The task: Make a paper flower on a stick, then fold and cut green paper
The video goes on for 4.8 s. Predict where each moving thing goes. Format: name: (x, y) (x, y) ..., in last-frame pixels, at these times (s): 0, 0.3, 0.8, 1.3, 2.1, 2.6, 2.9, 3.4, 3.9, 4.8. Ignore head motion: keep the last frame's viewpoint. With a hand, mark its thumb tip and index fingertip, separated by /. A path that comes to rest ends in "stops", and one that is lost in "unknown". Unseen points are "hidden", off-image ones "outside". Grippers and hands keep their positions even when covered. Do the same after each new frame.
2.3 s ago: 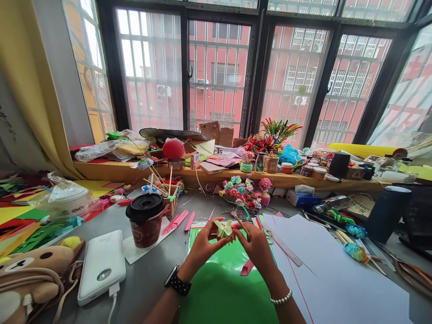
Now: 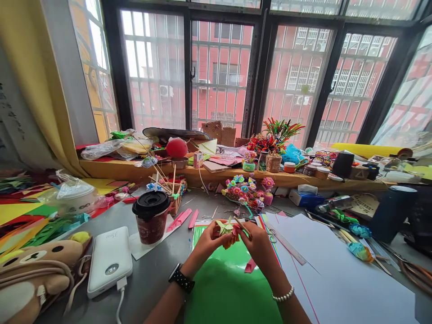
multicolored paper flower: (228, 232) (229, 237) (226, 248) (225, 247) (228, 257) (226, 256) (226, 253) (227, 253) (231, 242) (230, 239)
thin wooden stick: (244, 229) (243, 233) (251, 247) (250, 249) (244, 233) (237, 236) (238, 234) (238, 234) (248, 226) (249, 225)
left hand: (232, 234)/(228, 224) (224, 227)/(223, 218) (228, 237)/(230, 235) (224, 239)/(228, 241) (228, 243)/(226, 244) (226, 242)/(224, 245) (226, 241)/(227, 242) (226, 240)/(227, 242) (228, 238)/(227, 226) (229, 245)/(228, 226)
right hand: (239, 228)/(234, 228) (238, 231)/(233, 231) (232, 241)/(229, 240) (230, 241)/(227, 240) (232, 243)/(230, 246) (231, 243)/(229, 245) (231, 240)/(229, 243) (231, 239)/(231, 243) (239, 227)/(237, 230) (237, 232)/(234, 231)

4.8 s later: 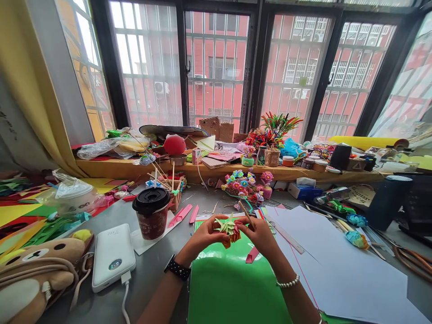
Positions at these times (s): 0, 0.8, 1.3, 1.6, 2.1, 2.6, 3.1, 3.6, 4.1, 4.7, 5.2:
multicolored paper flower: (230, 231) (228, 230) (226, 226) (223, 226) (225, 220) (225, 220) (228, 217) (222, 220) (221, 222) (224, 228) (223, 230)
thin wooden stick: (248, 218) (254, 217) (251, 217) (244, 226) (242, 223) (247, 222) (245, 222) (237, 223) (248, 230) (258, 239) (257, 241)
left hand: (230, 237)/(228, 220) (227, 230)/(226, 217) (225, 228)/(225, 215) (223, 223)/(222, 215) (218, 219)/(218, 207) (219, 221)/(220, 215) (228, 233)/(224, 209) (230, 233)/(226, 214) (229, 230)/(225, 218) (231, 242)/(230, 225) (232, 241)/(228, 230)
right hand: (237, 225)/(234, 224) (238, 225)/(233, 226) (237, 224)/(232, 219) (233, 225)/(226, 225) (233, 224)/(227, 221) (236, 223)/(232, 217) (231, 226)/(237, 228) (237, 223)/(230, 233) (235, 226)/(230, 225) (231, 235)/(232, 237) (231, 233)/(231, 243)

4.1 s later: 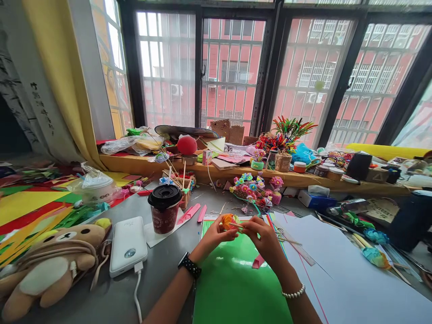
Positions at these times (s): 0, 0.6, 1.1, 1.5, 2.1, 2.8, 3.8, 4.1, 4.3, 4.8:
multicolored paper flower: (229, 222) (232, 229) (231, 230) (236, 228) (233, 228) (234, 228) (231, 226) (226, 228) stops
thin wooden stick: (257, 233) (266, 243) (265, 245) (269, 241) (269, 237) (270, 249) (264, 240) (254, 238) stops
left hand: (237, 231)/(233, 219) (239, 243)/(238, 227) (240, 243)/(236, 231) (237, 239)/(230, 217) (235, 233)/(236, 234) (235, 234)/(237, 236) (216, 209)/(222, 213) (226, 218)/(232, 223) (225, 220)/(233, 221) (222, 216)/(232, 219)
right hand: (243, 228)/(239, 227) (239, 237)/(239, 239) (239, 234)/(238, 244) (239, 233)/(239, 236) (238, 232)/(236, 236) (236, 234)/(239, 239) (237, 231)/(237, 235) (231, 235)/(230, 238) (233, 234)/(231, 238) (230, 237)/(230, 238)

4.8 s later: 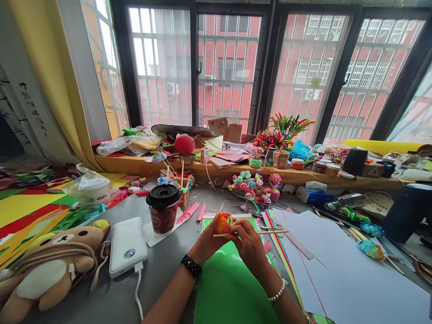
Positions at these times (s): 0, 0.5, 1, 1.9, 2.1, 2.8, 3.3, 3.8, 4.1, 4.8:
left hand: (221, 214)/(231, 218) (223, 218)/(228, 216) (224, 219)/(228, 217) (215, 209)/(226, 213) (219, 212)/(225, 203) (225, 219)/(230, 209) (220, 213)/(230, 211) (219, 213)/(231, 216) (229, 237)/(232, 211) (213, 212)/(226, 208)
right hand: (229, 235)/(229, 236) (227, 235)/(228, 237) (228, 236)/(228, 238) (229, 235)/(228, 238) (230, 235)/(229, 238) (231, 235)/(233, 219) (231, 235)/(232, 219) (232, 235)/(233, 219) (232, 234)/(235, 219) (241, 226)/(241, 215)

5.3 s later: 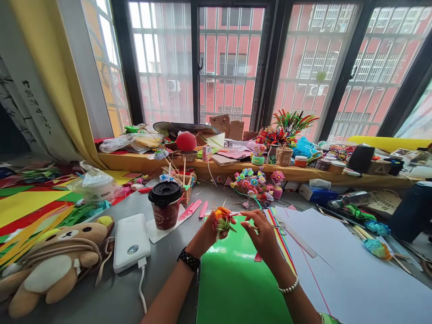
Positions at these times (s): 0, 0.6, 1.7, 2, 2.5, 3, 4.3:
multicolored paper flower: (223, 220) (227, 217) (240, 227) (246, 252) (241, 241) (236, 238) (236, 247)
thin wooden stick: (254, 228) (251, 231) (257, 224) (255, 238) (253, 238) (255, 234) (255, 231)
left hand: (215, 210)/(231, 214) (216, 205)/(234, 212) (235, 223)/(236, 233) (240, 238)/(235, 255) (237, 230)/(230, 244) (234, 225)/(229, 226) (235, 234)/(235, 235)
right hand: (243, 223)/(240, 216) (243, 223)/(242, 227) (247, 218)/(247, 217) (237, 242)/(235, 238) (238, 251)/(236, 237) (228, 247)/(235, 229) (239, 233)/(237, 232)

